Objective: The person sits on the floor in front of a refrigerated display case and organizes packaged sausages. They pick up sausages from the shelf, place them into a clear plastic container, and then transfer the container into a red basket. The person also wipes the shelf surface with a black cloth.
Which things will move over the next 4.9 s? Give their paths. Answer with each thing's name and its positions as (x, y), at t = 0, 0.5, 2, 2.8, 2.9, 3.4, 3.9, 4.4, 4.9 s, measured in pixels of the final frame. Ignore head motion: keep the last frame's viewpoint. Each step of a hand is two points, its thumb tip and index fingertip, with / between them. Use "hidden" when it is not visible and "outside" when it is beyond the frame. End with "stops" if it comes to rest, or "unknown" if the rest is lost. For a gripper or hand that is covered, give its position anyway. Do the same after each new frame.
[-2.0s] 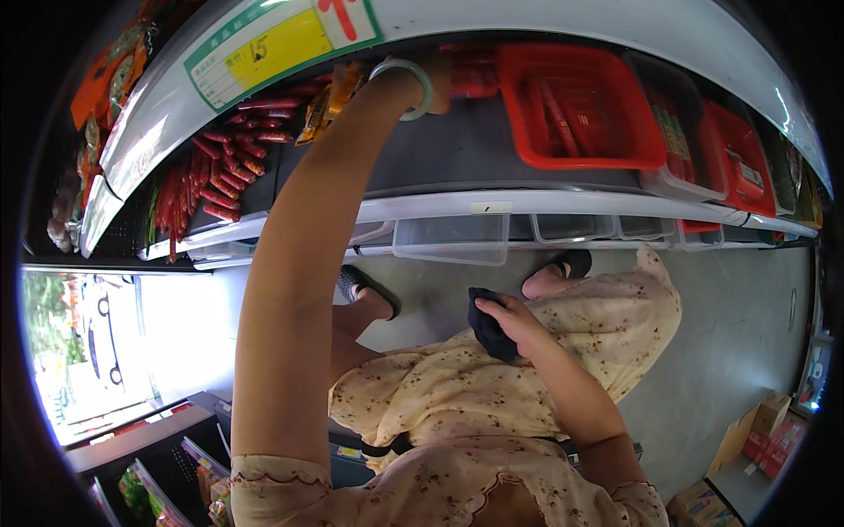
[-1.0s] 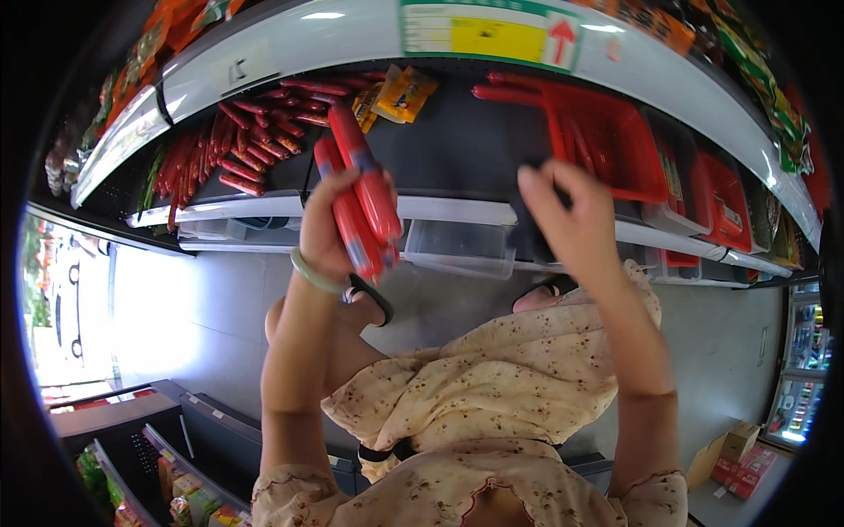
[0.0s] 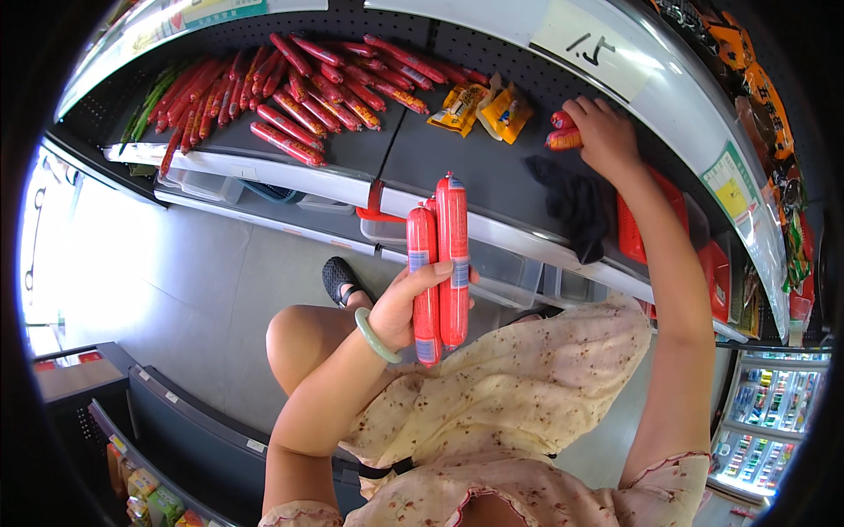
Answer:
red sausage with yellow label: (564, 120) (529, 390) (511, 370) (503, 278) (487, 262) (464, 278) stops
red sausage with yellow label: (452, 261) (487, 343) (484, 356) (467, 344) (466, 344) (464, 338) (474, 346) (489, 344) (482, 334)
red sausage with yellow label: (564, 138) (510, 367) (466, 389) (450, 375) (449, 376) (450, 364) (458, 373) (474, 369) (471, 360)
red sausage with yellow label: hidden hidden (463, 342) (448, 335) (446, 332) (442, 325) (454, 333) (471, 331) (462, 324)
red sausage with yellow label: (423, 285) (458, 365) (450, 366) (436, 355) (435, 354) (434, 348) (444, 354) (462, 351) (455, 345)
left hand: (444, 264)/(463, 257) (469, 358)/(502, 347) (455, 385)/(478, 353) (450, 365)/(470, 335) (450, 365)/(468, 334) (450, 354)/(465, 328) (463, 363)/(477, 339) (481, 358)/(490, 339) (475, 346)/(483, 330)
right hand: (585, 143)/(570, 112) (489, 409)/(479, 407) (506, 374)/(503, 353) (488, 274)/(488, 261) (475, 268)/(477, 258) (461, 276)/(466, 262) (467, 279)/(465, 264) (471, 279)/(465, 270) (476, 262)/(474, 255)

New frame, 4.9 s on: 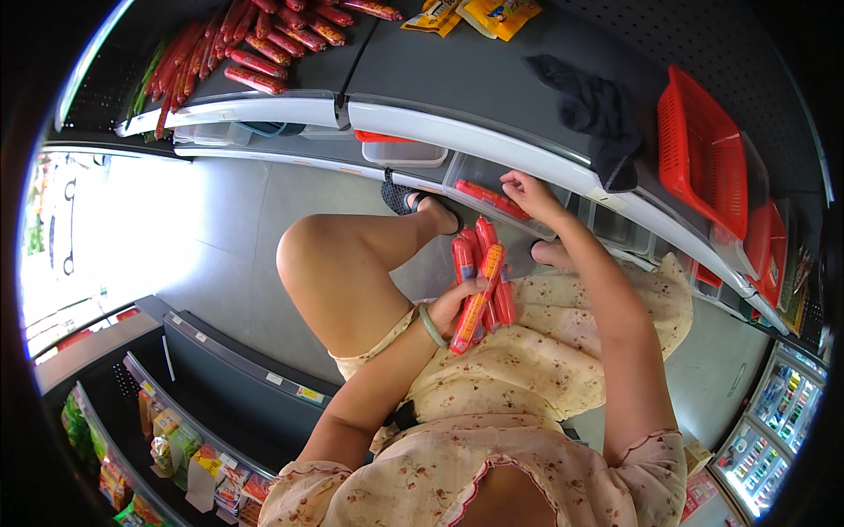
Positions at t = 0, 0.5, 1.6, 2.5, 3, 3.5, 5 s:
red sausage with yellow label: (492, 199) (510, 180) hidden (507, 162) stops
red sausage with yellow label: (497, 270) (495, 266) (496, 265) (509, 215) (503, 168) (498, 166) hidden
red sausage with yellow label: (477, 299) (484, 295) (482, 293) (479, 282) (481, 284) (483, 284) (490, 175)
left hand: (485, 283)/(501, 266) (484, 281)/(498, 259) (485, 284)/(502, 258) (477, 265)/(482, 248) (481, 270)/(486, 254) (483, 270)/(487, 253) (474, 261)/(474, 250)
right hand: (503, 188)/(501, 181) (514, 194)/(522, 175) (513, 165)/(517, 161) (508, 212)/(507, 212) (509, 183)/(518, 162) (515, 171)/(516, 149) (502, 184)/(503, 166)

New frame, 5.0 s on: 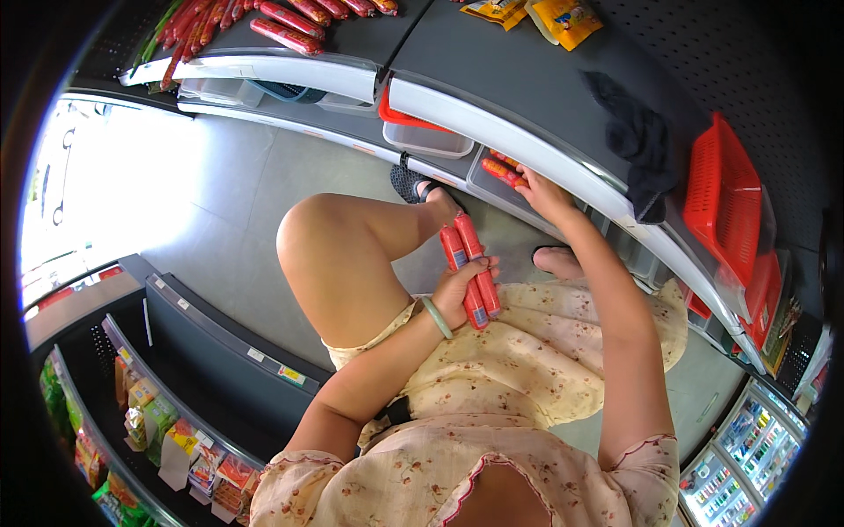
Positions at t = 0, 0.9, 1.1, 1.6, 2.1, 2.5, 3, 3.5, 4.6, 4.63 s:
black cloth: (638, 141) (638, 141) (638, 141) (638, 141) (638, 141) (638, 141) (638, 141) (638, 141) (645, 126) (659, 129)
red sausage with yellow label: (477, 263) (485, 255) (486, 252) (519, 181) (507, 183) (513, 186) (513, 186) hidden (508, 195) (508, 196)
red sausage with yellow label: (463, 275) (471, 271) (472, 269) (476, 273) (476, 273) (475, 265) (483, 234) (506, 188) hidden hidden
left hand: (484, 261)/(483, 249) (481, 251)/(490, 248) (477, 250)/(488, 247) (487, 259)/(487, 250) (486, 260)/(488, 253) (465, 242)/(482, 247) (476, 246)/(490, 241) (492, 257)/(498, 253) (511, 195)/(496, 198) (511, 195)/(497, 199)
right hand: (517, 186)/(521, 168) (521, 201)/(521, 201) (494, 254)/(494, 260) (530, 204)/(540, 186) (515, 195)/(526, 181) (511, 219)/(513, 223) (494, 255)/(503, 227) (514, 199)/(517, 191) (675, 104)/(665, 85) (688, 94)/(681, 78)

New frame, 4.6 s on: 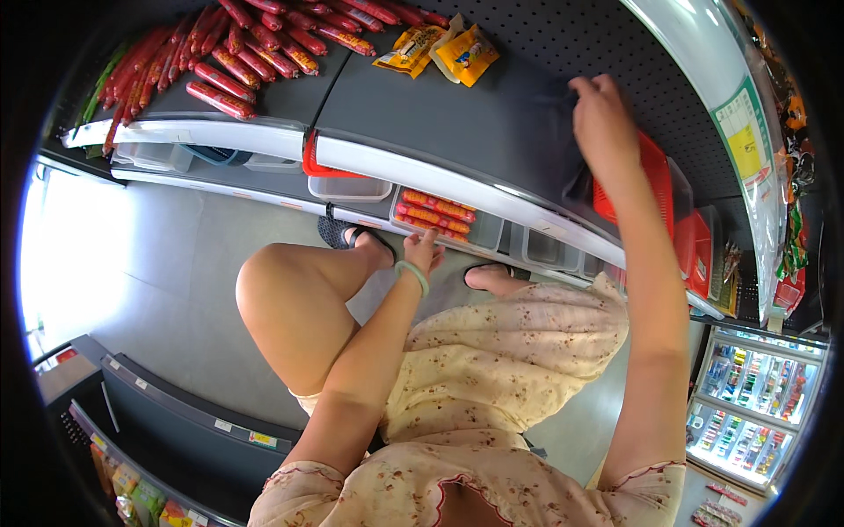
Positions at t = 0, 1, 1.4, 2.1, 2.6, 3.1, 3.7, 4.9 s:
black cloth: (561, 138) (531, 110) (539, 120) (596, 275) (621, 337) (604, 333) (613, 331) (595, 304)
clear plastic container: (447, 220) (449, 217) (453, 229) (425, 317) (556, 159) (537, 124) (531, 122) (529, 129)
red sausage with yellow label: (439, 202) (446, 197) (452, 201) (438, 278) (542, 123) (524, 99) (516, 96) (515, 96)
red sausage with yellow label: (437, 208) (441, 207) (447, 214) (426, 297) (535, 143) (518, 114) (511, 110) (509, 111)
red sausage with yellow label: (434, 217) (437, 219) (444, 225) (413, 312) (519, 162) (510, 128) stops
red sausage with yellow label: (431, 228) (432, 228) (438, 237) (400, 331) (516, 191) (515, 149) (515, 147) (502, 147)
red sausage with yellow label: hidden hidden (434, 248) (388, 345) (503, 211) (502, 169) (503, 169) hidden
yellow snack packets: (439, 53) (439, 53) (439, 53) (439, 53) (439, 53) (439, 53) (439, 53) (415, 48)
left hand: (434, 227)/(421, 233) (442, 232)/(427, 232) (442, 245)/(431, 243) (376, 350)/(394, 329) (476, 200)/(499, 188) (489, 136)/(503, 152) (498, 126)/(516, 143) outside/(394, 3)
right hand: (585, 100)/(576, 88) (566, 102)/(555, 75) (527, 105)/(541, 91) (632, 276)/(619, 248) (653, 341)/(649, 332) (629, 347)/(625, 339) (646, 334)/(640, 325) (621, 278)/(625, 276)

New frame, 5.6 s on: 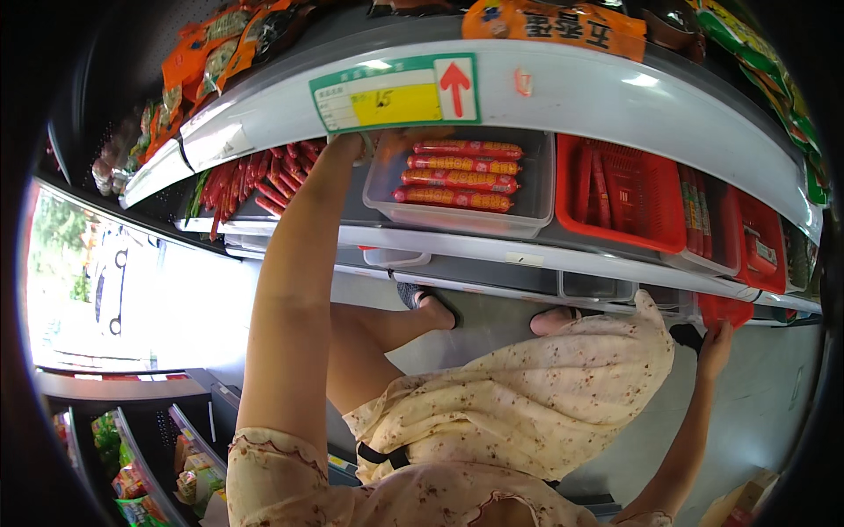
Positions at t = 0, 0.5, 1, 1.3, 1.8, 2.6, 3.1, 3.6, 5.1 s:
black cloth: (687, 336) (619, 463) (553, 470) (579, 438) (588, 443) (592, 441) (526, 430) (565, 305) (553, 286)
clear plastic container: (459, 182) (459, 182) (459, 182) (459, 182) (450, 160) (483, 170) (376, 161) (369, 170) (373, 175)
red sausage with yellow label: (467, 149) (467, 149) (467, 149) (467, 149) (435, 141) (530, 174) (463, 169) (398, 168) (408, 168)
red sausage with yellow label: (463, 165) (463, 165) (463, 165) (463, 165) (437, 156) (509, 171) (411, 147) (379, 168) (391, 170)
red sausage with yellow label: (459, 180) (459, 180) (459, 180) (459, 180) (440, 170) (488, 167) (393, 155) (364, 165) (377, 167)
red sausage with yellow label: (452, 199) (452, 199) (452, 199) (452, 199) (443, 184) (470, 162) (376, 162) (350, 162) (367, 163)
red sausage with yellow label: hidden hidden hidden hidden (446, 203) (451, 157) hidden hidden (351, 162)
yellow snack packets: (406, 138) (305, 191) (448, 340) (459, 339) (479, 338) (492, 336) (457, 224) (480, 176) (489, 181)
red plastic basket: (724, 310) (679, 383) (425, 358) (443, 349) (474, 351) (498, 349) (465, 244) (483, 176) (500, 172)
left hand: (372, 101)/(363, 101) (300, 195)/(307, 186) (441, 358)/(440, 319) (445, 337)/(437, 286) (404, 212)/(390, 202) (470, 231)/(468, 209) (373, 216)/(368, 205) (357, 220)/(350, 205) (383, 224)/(375, 198)
right hand: (713, 324)/(720, 318) (658, 443)/(671, 437) (515, 413)/(504, 404) (508, 413)/(498, 405) (520, 420)/(512, 410) (526, 425)/(519, 413) (483, 344)/(487, 332) (532, 235)/(534, 221) (583, 222)/(593, 193)

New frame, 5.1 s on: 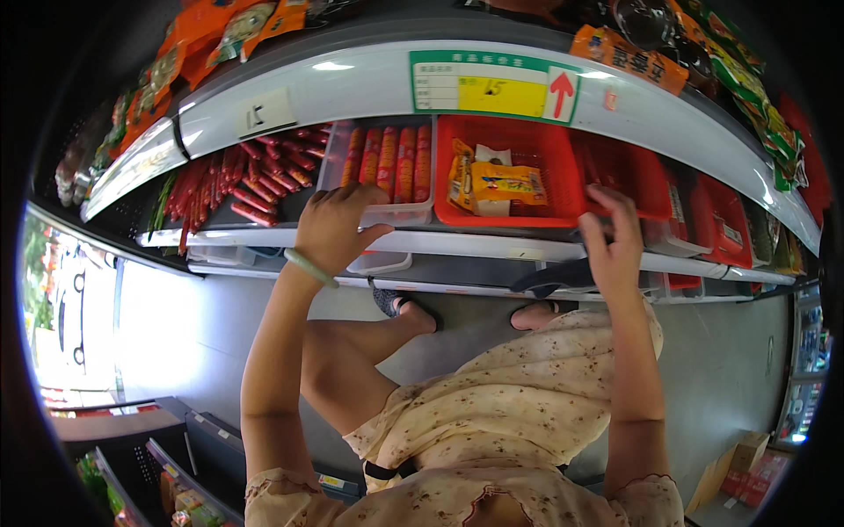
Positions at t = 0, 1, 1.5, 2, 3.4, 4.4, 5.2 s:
black cloth: (559, 277) (646, 327) (699, 284) (666, 275) (677, 459) (629, 428) (454, 274)
red sausage with yellow label: (423, 163) (413, 161) (413, 161) (413, 161) (413, 161) (413, 161) (404, 166)
red sausage with yellow label: (405, 165) (392, 162) (392, 162) (392, 162) (392, 162) (392, 162) (388, 167)
red sausage with yellow label: (388, 162) (372, 162) stops
red sausage with yellow label: (369, 159) (346, 164) (346, 164) (346, 164) (346, 164) (346, 164) (357, 163)
red sausage with yellow label: (352, 158) hidden hidden hidden hidden hidden (335, 165)
red plastic basket: (508, 173) (508, 173) (508, 173) (510, 172) (587, 183) stops
red plastic basket with thin sausages: (622, 177) (622, 177) (622, 177) (622, 191) (685, 211) (673, 194) (673, 194)
clear container with long barcoded sausages: (679, 213) (679, 213) (683, 210) (675, 201) (739, 355) (701, 323) (478, 181)
left hand: (384, 223)/(377, 196) (456, 229)/(460, 203) (487, 255)/(497, 219) (573, 245)/(590, 213) (617, 252)/(654, 209) (516, 213)/(509, 168) (406, 218)/(375, 206)
right hand: (584, 216)/(593, 190) (716, 275)/(709, 273) (691, 267)/(703, 253) (662, 237)/(671, 228) (694, 428)/(706, 425) (662, 427)/(674, 429) (460, 258)/(477, 251)

